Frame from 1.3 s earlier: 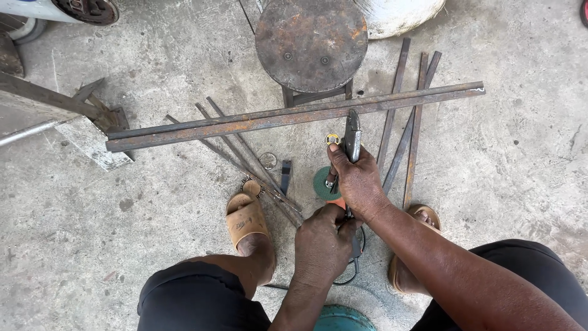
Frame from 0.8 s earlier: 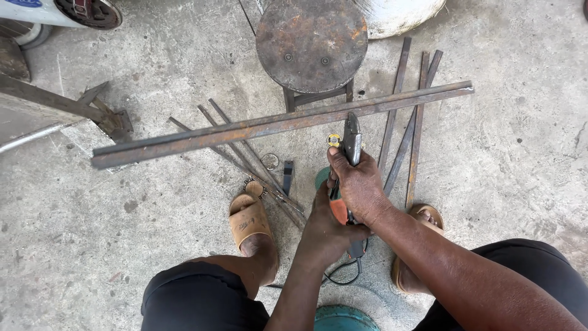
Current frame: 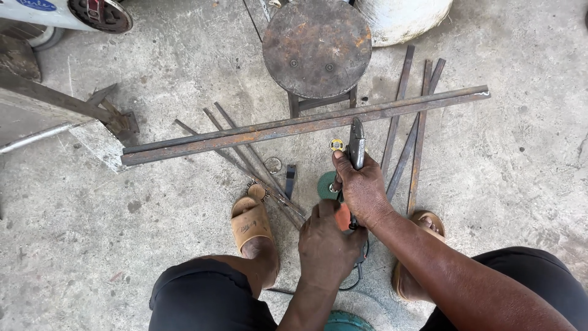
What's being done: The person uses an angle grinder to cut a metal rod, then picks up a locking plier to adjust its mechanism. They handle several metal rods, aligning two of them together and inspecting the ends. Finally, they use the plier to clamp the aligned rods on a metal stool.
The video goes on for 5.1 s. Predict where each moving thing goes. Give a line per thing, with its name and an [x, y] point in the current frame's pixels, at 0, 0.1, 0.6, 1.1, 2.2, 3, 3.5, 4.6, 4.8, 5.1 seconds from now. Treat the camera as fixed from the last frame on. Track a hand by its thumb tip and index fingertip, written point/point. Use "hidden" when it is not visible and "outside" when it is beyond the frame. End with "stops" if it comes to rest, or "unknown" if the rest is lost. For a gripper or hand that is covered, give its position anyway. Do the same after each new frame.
pair of long rusty metal bars: [308, 125] [307, 125] [309, 117] [318, 107] [303, 116] [303, 116] [321, 143] [320, 86] [316, 84] [306, 88]
silver locking pliers: [356, 161] [357, 161] [361, 154] [367, 151] [363, 153] [357, 155] [331, 195] [289, 123] [289, 123] [284, 129]
left hand: [363, 225]/[338, 209] [362, 230]/[348, 219] [365, 277]/[373, 234] [371, 224]/[346, 217] [383, 225]/[346, 184] [369, 219]/[351, 209] [239, 150]/[248, 143] [303, 123]/[297, 124] [338, 178]/[337, 179] [344, 165]/[354, 171]
right hand: [336, 152]/[339, 166] [337, 153]/[339, 168] [340, 146]/[343, 166] [348, 140]/[349, 159] [343, 141]/[339, 162] [335, 145]/[335, 162] [304, 189]/[314, 191] [368, 169]/[358, 185] [361, 163]/[353, 176] [353, 164]/[349, 169]

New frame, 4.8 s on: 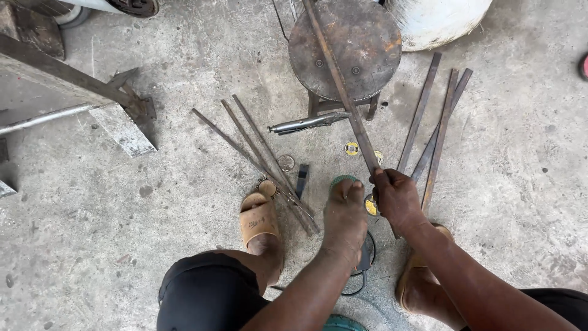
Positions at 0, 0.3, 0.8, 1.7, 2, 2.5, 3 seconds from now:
pair of long rusty metal bars: [341, 85] [329, 89] stops
silver locking pliers: [309, 123] [302, 129] [300, 126] [284, 99] [285, 102] [289, 107] [288, 105]
left hand: [356, 184]/[353, 185] [362, 171]/[371, 178] [363, 161]/[366, 169] [341, 130]/[359, 124] [337, 129]/[356, 119] [338, 124]/[357, 119] [349, 120]/[361, 121]
right hand: [379, 170]/[369, 183] [370, 171]/[365, 175] [370, 171]/[372, 174] [378, 178]/[366, 182] [374, 184]/[368, 180] [380, 194]/[367, 194] [390, 186]/[370, 200]

